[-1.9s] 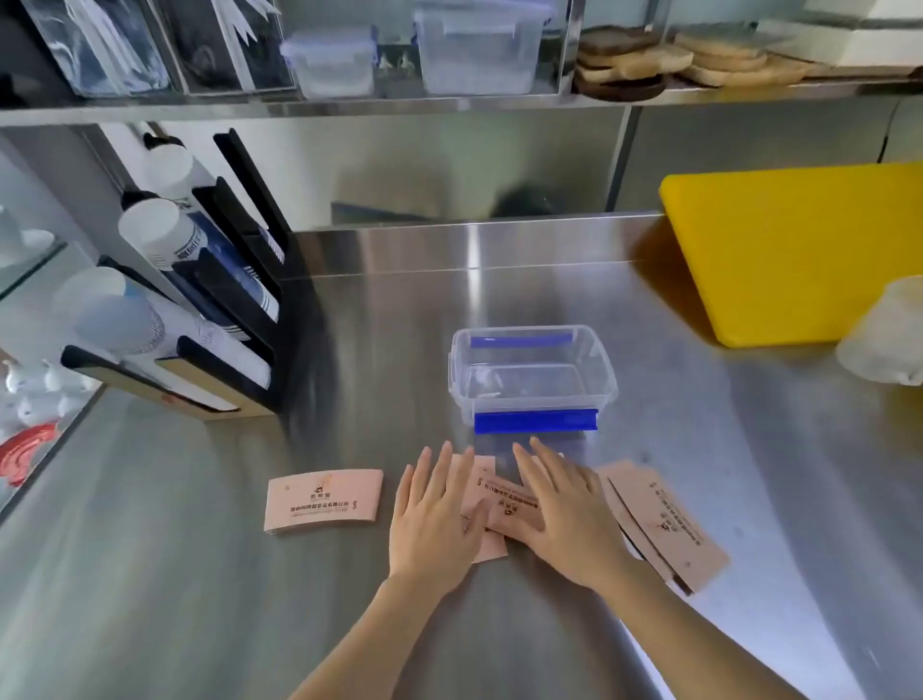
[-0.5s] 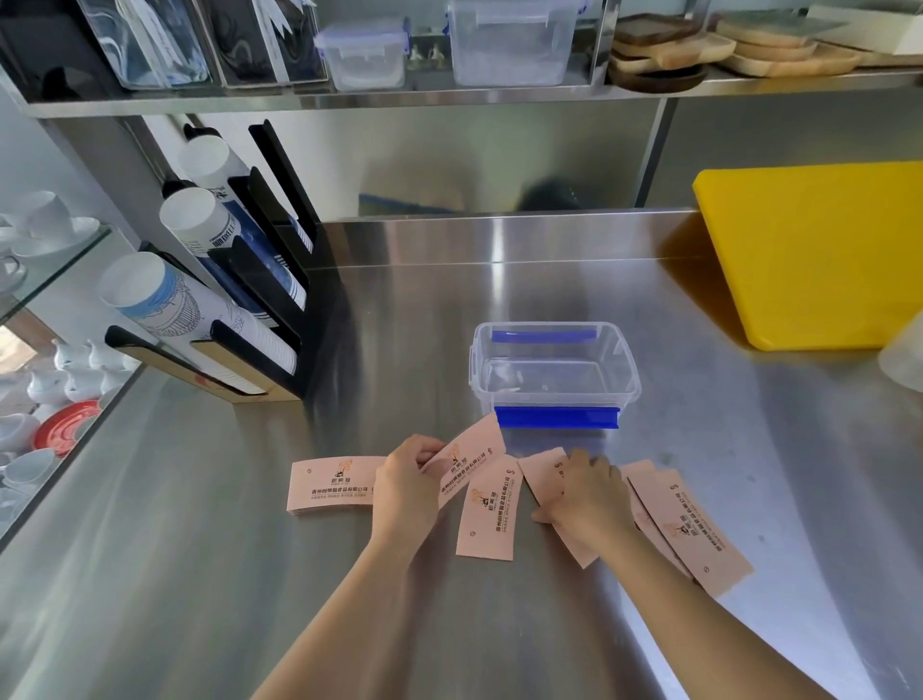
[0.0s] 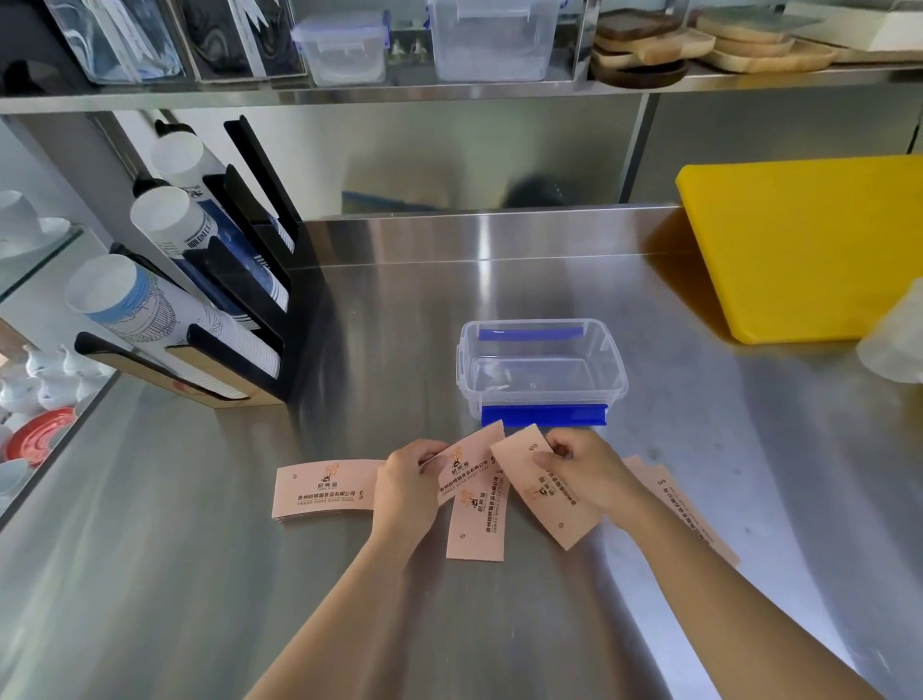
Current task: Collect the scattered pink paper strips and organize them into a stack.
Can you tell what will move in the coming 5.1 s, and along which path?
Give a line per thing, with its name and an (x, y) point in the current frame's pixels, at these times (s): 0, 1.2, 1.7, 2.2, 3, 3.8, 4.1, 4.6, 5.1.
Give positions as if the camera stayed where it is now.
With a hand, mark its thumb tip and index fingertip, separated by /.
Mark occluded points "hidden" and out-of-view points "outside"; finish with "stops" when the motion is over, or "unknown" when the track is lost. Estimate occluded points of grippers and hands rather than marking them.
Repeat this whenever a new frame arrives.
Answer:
pink paper strip stack: (464, 460) (465, 463) (438, 445) (435, 439) (457, 466) (543, 463) (542, 463) (525, 472) (528, 462)
pink paper strip: (687, 517) (687, 517) (687, 517) (687, 517) (687, 517) (673, 525) (643, 511) hidden hidden
pink paper strip: (635, 508) (635, 508) (635, 508) (635, 508) (635, 508) (635, 508) (635, 508) (635, 508) (644, 526)
left hand: (438, 451)/(455, 450) (428, 457)/(444, 443) (407, 449)/(416, 434) (403, 445)/(414, 428) (424, 455)/(441, 448) (505, 458)/(522, 441) (504, 458)/(521, 441) (506, 469)/(511, 450) (506, 460)/(510, 442)
right hand: (532, 453)/(539, 467) (500, 470)/(506, 454) (499, 497)/(493, 419) (474, 522)/(504, 443) (483, 452)/(498, 434) (626, 516)/(648, 461) (642, 464)/(659, 459) (552, 481)/(577, 489) (605, 518)/(636, 463)

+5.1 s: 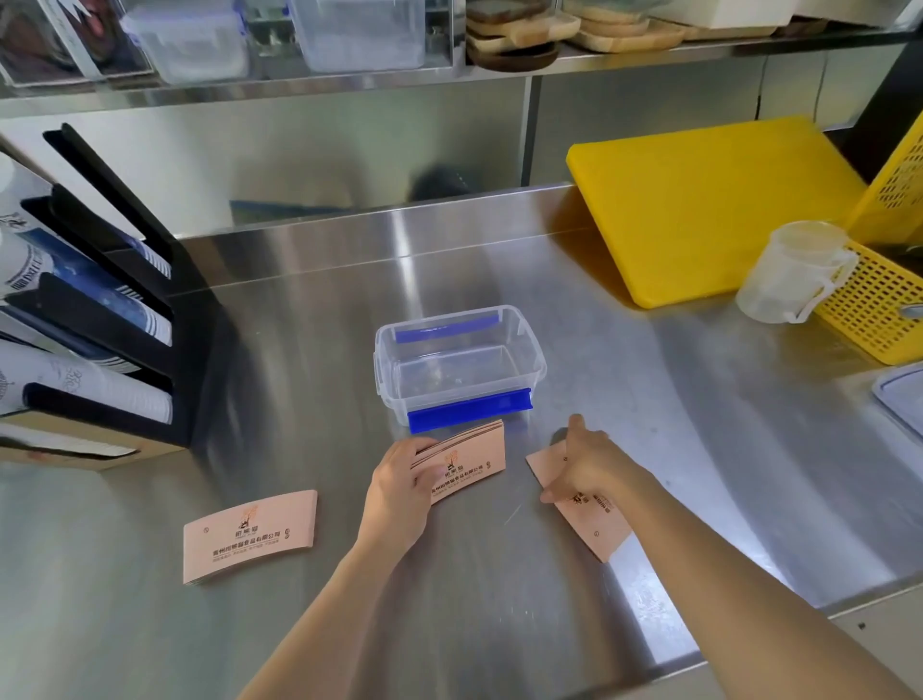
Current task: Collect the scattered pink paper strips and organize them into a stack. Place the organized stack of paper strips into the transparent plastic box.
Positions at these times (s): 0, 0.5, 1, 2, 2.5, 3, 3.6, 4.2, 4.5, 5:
pink paper strip stack: (460, 462) (437, 456) (447, 462) (438, 466) (433, 464) (316, 470) (241, 524) (260, 525) stops
pink paper strip: (580, 499) (494, 453) hidden hidden hidden hidden hidden hidden hidden hidden
left hand: (438, 464)/(440, 445) (410, 460)/(421, 440) (428, 470)/(430, 445) (402, 486)/(393, 460) (392, 486)/(391, 463) (266, 491)/(266, 471) (190, 557)/(192, 544) (251, 530)/(208, 538) (254, 558)/(229, 543) (244, 539)/(227, 508)
right hand: (542, 501)/(565, 440) (527, 442)/(525, 433) (474, 464)/(488, 461) (480, 454)/(476, 447) (481, 456)/(478, 439) (371, 460)/(388, 434) (296, 502)/(310, 482) (273, 519)/(311, 511) (280, 537)/(318, 481) (277, 533)/(284, 499)

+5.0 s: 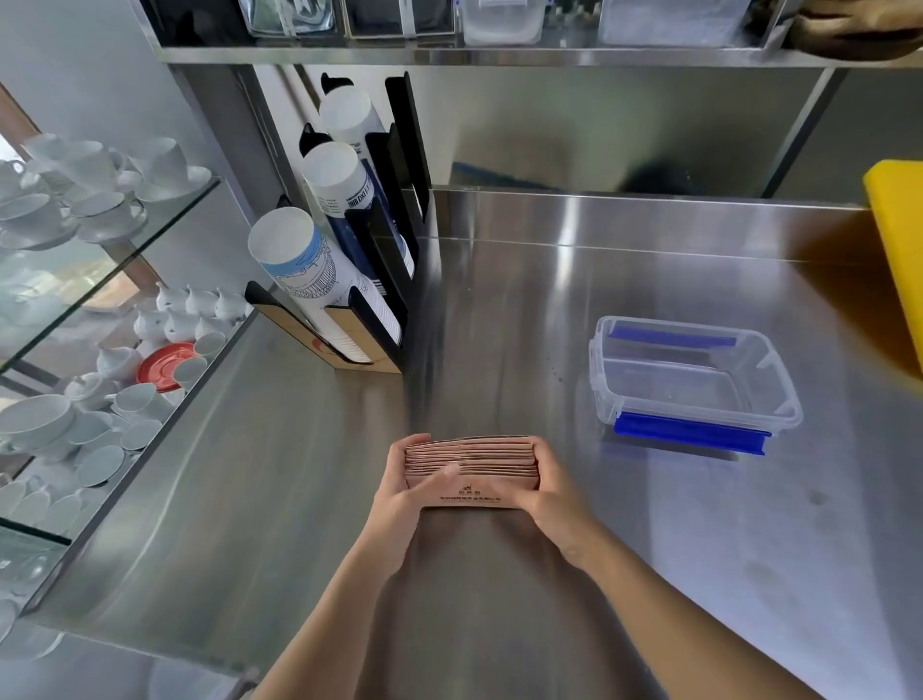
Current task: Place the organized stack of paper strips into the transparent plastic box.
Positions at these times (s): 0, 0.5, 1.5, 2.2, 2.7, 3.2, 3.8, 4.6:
pink paper strip stack: (470, 472) (477, 479) (478, 489) (486, 484) (495, 472) (634, 364) (677, 369) (677, 383)
left hand: (463, 474)/(441, 439) (430, 435)/(448, 449) (462, 523)/(453, 467) (452, 514)/(446, 472) (456, 500)/(452, 458) (582, 367)/(548, 372) (632, 362)/(624, 355) (631, 379)/(629, 364)
right hand: (482, 480)/(494, 452) (516, 439)/(505, 458) (533, 436)/(529, 468) (528, 505)/(529, 457) (536, 482)/(549, 449) (690, 380)/(726, 372) (735, 388)/(724, 383) (723, 380)/(722, 371)

